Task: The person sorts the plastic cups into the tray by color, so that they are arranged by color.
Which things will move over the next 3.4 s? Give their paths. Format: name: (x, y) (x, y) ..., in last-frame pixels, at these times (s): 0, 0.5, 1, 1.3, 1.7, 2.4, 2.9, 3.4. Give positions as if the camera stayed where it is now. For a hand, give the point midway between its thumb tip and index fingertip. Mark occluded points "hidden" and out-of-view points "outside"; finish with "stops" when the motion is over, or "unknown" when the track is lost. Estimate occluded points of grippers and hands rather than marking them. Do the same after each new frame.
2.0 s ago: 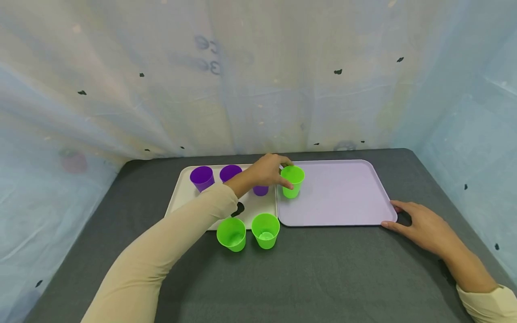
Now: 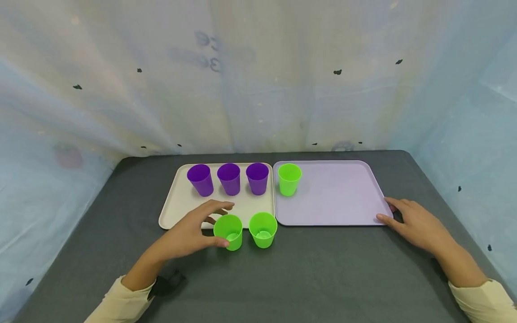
green plastic cup: (229, 232) (229, 232) (229, 230) (228, 230) (227, 226) (223, 221) (227, 217) (241, 206)
left hand: (228, 225) (227, 230) (226, 229) (227, 229) (224, 224) (220, 219) (225, 214) (240, 205)

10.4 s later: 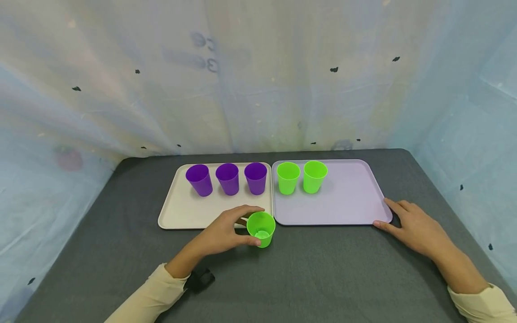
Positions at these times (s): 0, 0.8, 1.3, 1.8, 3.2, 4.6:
green plastic cup: (261, 229) (258, 224) (257, 218) (271, 216) (321, 215) (346, 176)
left hand: (260, 228) (255, 222) (255, 215) (270, 214) (321, 214) (348, 174)

